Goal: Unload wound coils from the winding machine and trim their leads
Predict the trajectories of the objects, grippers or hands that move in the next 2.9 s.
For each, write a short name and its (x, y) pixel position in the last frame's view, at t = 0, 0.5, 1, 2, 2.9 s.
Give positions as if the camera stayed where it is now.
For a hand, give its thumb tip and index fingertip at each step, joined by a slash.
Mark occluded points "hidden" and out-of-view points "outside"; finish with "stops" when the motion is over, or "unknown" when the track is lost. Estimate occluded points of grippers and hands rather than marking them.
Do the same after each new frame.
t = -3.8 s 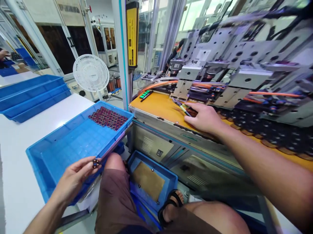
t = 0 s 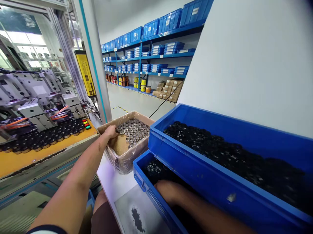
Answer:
silver stator core: hidden hidden (73, 201) (96, 218) outside
black plastic end cap: hidden hidden hidden (101, 220) outside
left hand: (120, 131)/(119, 129) (123, 135)/(122, 133) (70, 204)/(76, 192) (100, 226)/(97, 206) outside/(91, 227)
right hand: (163, 204)/(159, 206) (160, 215)/(157, 210) (148, 183)/(154, 188) (102, 227)/(103, 227) outside

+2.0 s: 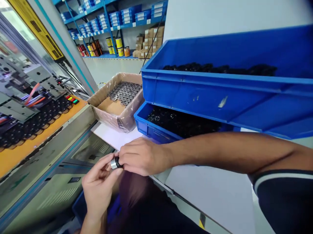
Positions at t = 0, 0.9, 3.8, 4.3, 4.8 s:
silver stator core: (114, 164) (112, 177) (105, 176) (105, 178) (116, 169)
black plastic end cap: (118, 162) (114, 178) hidden hidden hidden
left hand: (120, 168)/(111, 156) (121, 182)/(111, 168) (113, 181)/(107, 169) (115, 184)/(106, 169) (125, 175)/(115, 161)
right hand: (121, 165)/(122, 165) (119, 178)/(110, 174) unknown

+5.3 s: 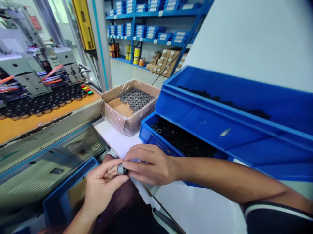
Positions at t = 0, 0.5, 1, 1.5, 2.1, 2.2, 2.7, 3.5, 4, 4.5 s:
silver stator core: (121, 170) (118, 168) (114, 169) (110, 171) (126, 167) (127, 165) (122, 166) (127, 167) stops
black plastic end cap: hidden hidden hidden (202, 90) (130, 168) (131, 165) (127, 165) (128, 163) (128, 159) (128, 162)
left hand: (127, 176)/(122, 160) (123, 174)/(123, 163) (129, 183)/(134, 165) (117, 178)/(115, 164) (133, 176)/(128, 159) (133, 174)/(128, 157) (131, 174)/(125, 157) (133, 173)/(126, 155) (125, 166)/(126, 151) (127, 170)/(125, 161)
right hand: (131, 173)/(126, 168) (219, 88)/(231, 89) unknown

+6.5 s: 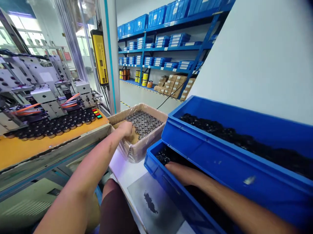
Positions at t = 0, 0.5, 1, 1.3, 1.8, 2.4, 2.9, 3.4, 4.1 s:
silver stator core: hidden hidden (109, 165) (70, 217) (102, 223) (117, 220) (118, 220) (117, 226) (117, 224)
black plastic end cap: hidden hidden hidden hidden (119, 231) (122, 225) stops
left hand: (135, 131)/(133, 126) (137, 128)/(136, 127) (112, 170)/(114, 160) (77, 222)/(73, 206) outside/(104, 213) (124, 233)/(119, 211) outside/(120, 205) outside/(121, 214) outside/(120, 211)

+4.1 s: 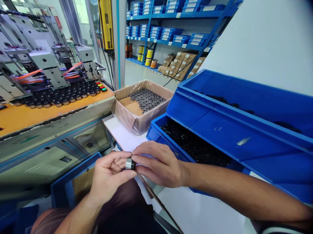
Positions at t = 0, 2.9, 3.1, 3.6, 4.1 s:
silver stator core: (129, 164) (101, 161) (112, 159) (136, 161) (135, 164)
black plastic end cap: (134, 164) (104, 160) (115, 159) hidden hidden
black plastic end cap: hidden (230, 94) (184, 117) (142, 161) (140, 164)
left hand: (137, 174)/(131, 155) (109, 168)/(104, 154) (120, 169)/(114, 153) (144, 170)/(139, 153) (142, 174)/(139, 156)
right hand: (136, 166)/(133, 160) (221, 84)/(234, 92) (186, 117)/(185, 116) (144, 166)/(146, 167) (145, 161)/(142, 163)

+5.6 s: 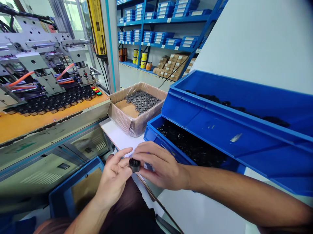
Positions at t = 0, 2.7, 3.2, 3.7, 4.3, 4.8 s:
silver stator core: hidden hidden hidden (97, 157) (113, 169) (119, 167)
left hand: (131, 167)/(132, 151) (131, 111)/(129, 108) (140, 113)/(138, 110) (102, 160)/(102, 151) (119, 176)/(115, 161) (126, 176)/(120, 157)
right hand: (139, 168)/(133, 162) (173, 149)/(175, 153) (181, 147)/(171, 148) (169, 139)/(164, 138) (127, 166)/(118, 165) (129, 168)/(119, 162)

